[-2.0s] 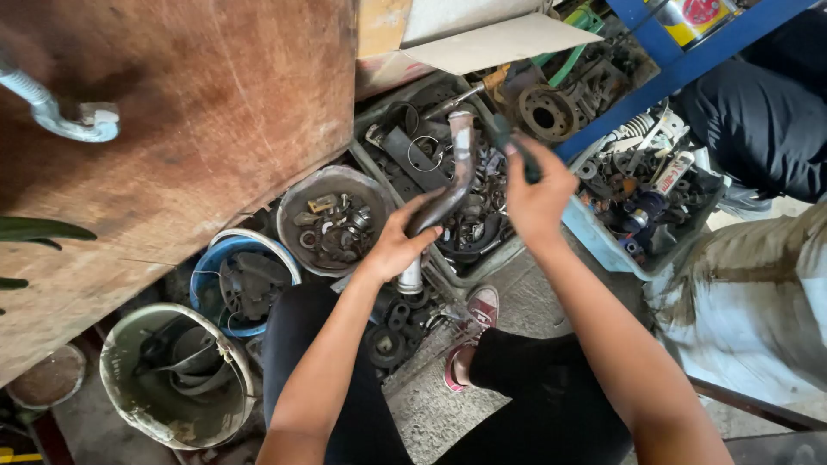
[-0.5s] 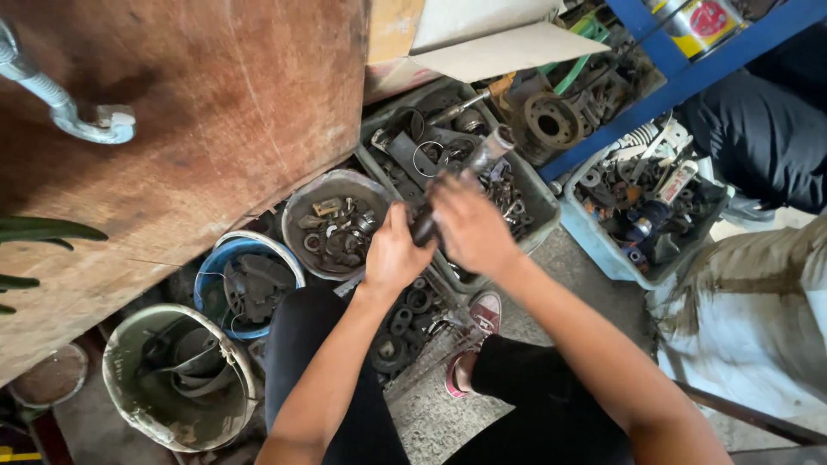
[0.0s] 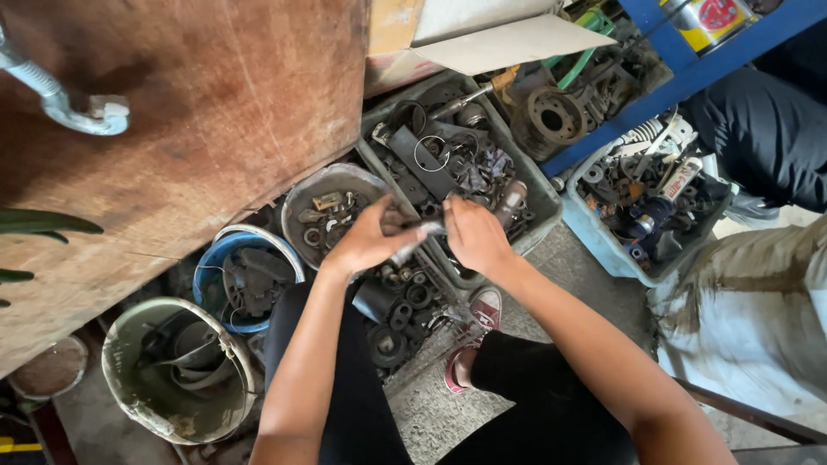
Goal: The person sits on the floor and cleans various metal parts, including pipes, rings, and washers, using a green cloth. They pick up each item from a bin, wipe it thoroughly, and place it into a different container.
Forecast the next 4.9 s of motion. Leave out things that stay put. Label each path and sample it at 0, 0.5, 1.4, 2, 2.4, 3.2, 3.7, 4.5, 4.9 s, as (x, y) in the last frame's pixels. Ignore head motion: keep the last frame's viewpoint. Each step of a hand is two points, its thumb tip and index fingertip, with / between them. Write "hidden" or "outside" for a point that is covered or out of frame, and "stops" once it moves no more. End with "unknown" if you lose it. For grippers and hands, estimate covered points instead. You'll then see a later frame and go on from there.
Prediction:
bent metal pipe: (452, 225) (476, 193) (478, 211) (448, 196) (468, 183) (465, 177) (460, 177) (448, 180) (448, 180)
green cloth: hidden hidden (530, 165) (461, 185) (494, 183) (489, 214) (486, 231) (488, 239) hidden
left hand: (422, 236)/(391, 195) (485, 254)/(478, 235) (449, 231)/(458, 252) (425, 216)/(454, 238) (451, 222)/(441, 212) (440, 197)/(436, 184) (427, 189)/(423, 170) (422, 239)/(414, 208) (425, 234)/(416, 205)
right hand: (449, 209)/(453, 217) (487, 189)/(468, 189) (545, 149)/(523, 139) (475, 158)/(448, 166) (486, 165)/(482, 167) (485, 215)/(494, 215) (460, 246)/(468, 246) (467, 269)/(469, 257) (484, 260)/(482, 246)

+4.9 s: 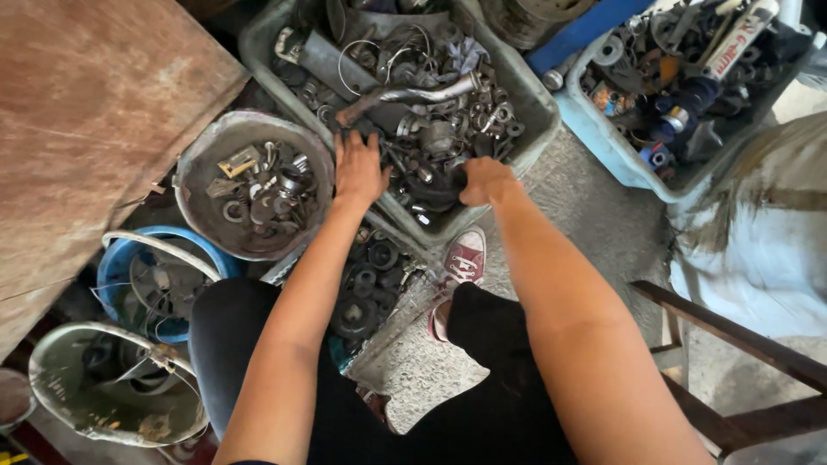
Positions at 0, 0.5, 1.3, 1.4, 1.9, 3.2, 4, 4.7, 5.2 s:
green cloth: hidden hidden hidden hidden hidden (190, 262) (277, 197) (270, 124) (274, 164)
wide metal ring: hidden hidden hidden hidden (382, 104) (220, 315) (211, 241) (260, 170) (267, 197)
curved black rubber strip: (439, 194) (507, 127) (508, 117) (508, 117) hidden hidden hidden hidden hidden
left hand: (389, 171)/(372, 133) (423, 203)/(419, 183) (448, 203)/(450, 193) (458, 181)/(456, 171) (345, 94)/(358, 88) (142, 293)/(173, 274) (118, 262)/(142, 238) (201, 155)/(216, 137) (242, 196)/(248, 169)
right hand: (467, 196)/(464, 176) (496, 178)/(499, 162) (473, 171)/(482, 151) (474, 156)/(483, 144) (415, 40)/(402, 7) (227, 292)/(214, 226) (277, 205)/(260, 166) (271, 142)/(262, 124) (278, 180)/(277, 160)

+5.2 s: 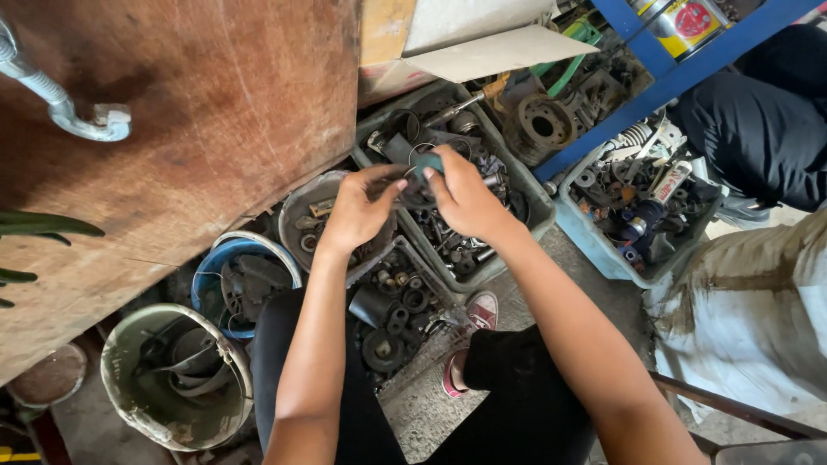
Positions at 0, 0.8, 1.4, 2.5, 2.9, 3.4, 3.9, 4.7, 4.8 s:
green cloth: (428, 165) (425, 138) (432, 182) (437, 166) (443, 163) (425, 161) (433, 174) (411, 149) (410, 149)
wide metal ring: (416, 185) (420, 169) (434, 184) (430, 159) (428, 152) (417, 141) (431, 144) (396, 143) (397, 144)
left hand: (404, 182)/(407, 171) (394, 173)/(397, 158) (407, 190)/(414, 177) (408, 182)/(415, 169) (401, 176)/(407, 161) (392, 161)/(394, 150) (407, 166)/(408, 157) (407, 176)/(401, 170) (405, 177)/(399, 170)
right hand: (428, 173)/(429, 164) (438, 158)/(433, 143) (438, 169)/(435, 147) (445, 159)/(451, 145) (448, 148)/(462, 132) (423, 166)/(440, 140) (424, 172)/(431, 156) (428, 179)/(413, 166) (428, 182)/(412, 167)

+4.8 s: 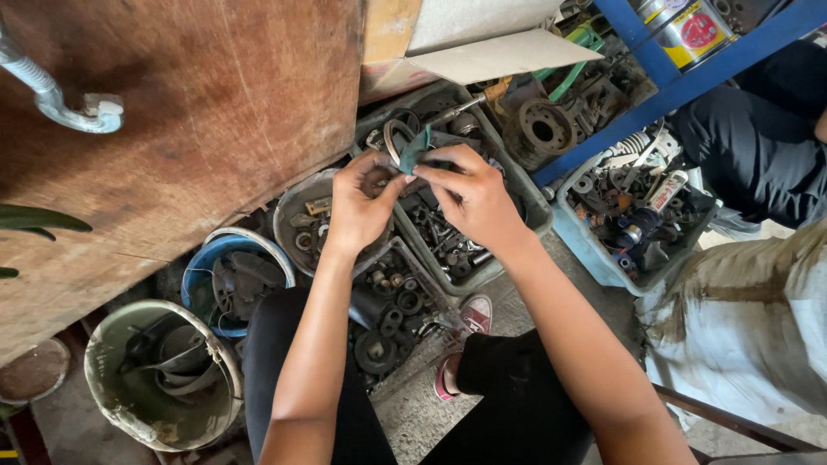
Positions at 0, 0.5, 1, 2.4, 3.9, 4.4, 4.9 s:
green cloth: (415, 150) (426, 152) (437, 163) (425, 180) (432, 178) (431, 163) (445, 196)
wide metal ring: (401, 143) (398, 153) (433, 181) (428, 170) (402, 166) (403, 170) (424, 194)
left hand: (407, 177)/(402, 171) (372, 170)/(377, 157) (411, 197)/(417, 182) (413, 200)/(420, 183) (411, 169)/(410, 143) (376, 173)/(407, 161) (412, 174)/(440, 183)
right hand: (431, 183)/(416, 168) (447, 175)/(428, 159) (444, 178)/(426, 162) (422, 200)/(411, 186) (425, 185)/(427, 164) (435, 188)/(422, 173) (432, 184)/(432, 171)

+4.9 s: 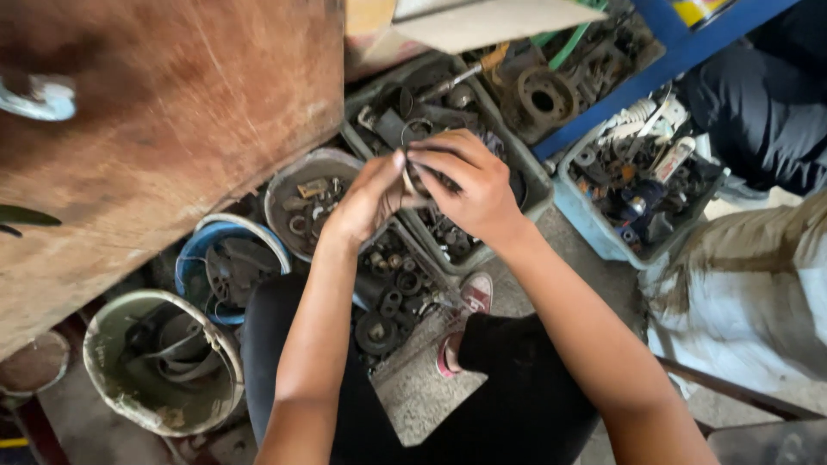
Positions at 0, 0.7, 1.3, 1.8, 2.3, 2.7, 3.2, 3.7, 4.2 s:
green cloth: (433, 177) (469, 177) (472, 194) (474, 206) (489, 210) (499, 203) (490, 154) (451, 150) (431, 158)
wide metal ring: (411, 176) (435, 191) hidden hidden hidden hidden hidden hidden hidden
short shiny metal sleeve: hidden hidden hidden hidden hidden hidden (481, 174) (452, 182) (445, 167)
left hand: (398, 155)/(429, 163) (448, 195)/(438, 177) (452, 255)/(456, 235) (464, 242)/(470, 231) (475, 227)/(473, 228) (464, 226)/(473, 217) (479, 193)/(477, 161) (452, 207)/(447, 163) (436, 198)/(434, 163)
right hand: (419, 165)/(417, 151) (472, 191)/(467, 177) (476, 195)/(463, 177) (489, 213)/(485, 198) (506, 213)/(500, 204) (506, 210)/(504, 198) (501, 173)/(495, 158) (472, 181)/(466, 157) (455, 197)/(446, 178)

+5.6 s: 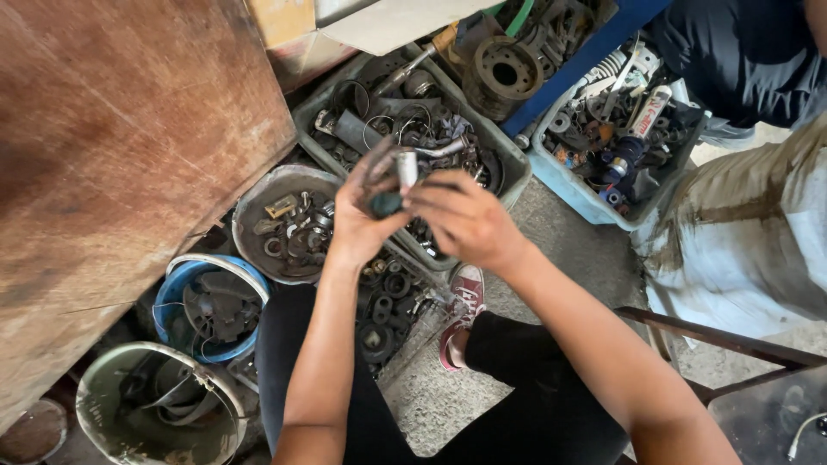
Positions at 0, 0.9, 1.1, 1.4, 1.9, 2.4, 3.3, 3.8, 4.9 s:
green cloth: (384, 204) (413, 177) (389, 214) (412, 175) (396, 188) (404, 194) (400, 170) (404, 180) (440, 129)
short shiny metal sleeve: (407, 172) (424, 203) (404, 179) (428, 204) (418, 212) (414, 210) (405, 193) (415, 198) (302, 187)
left hand: (415, 211)/(389, 140) (430, 230)/(401, 139) (407, 220)/(382, 131) (434, 233)/(408, 143) (425, 242)/(398, 145) (420, 229)/(388, 138) (401, 199)/(410, 204) (416, 187)/(427, 204) (319, 180)/(313, 178)
right hand: (433, 210)/(410, 201) (446, 189)/(417, 172) (431, 221)/(400, 212) (454, 190)/(423, 167) (439, 204)/(413, 185) (428, 200)/(405, 189) (426, 175)/(430, 161) (432, 213)/(423, 177) (445, 137)/(447, 127)

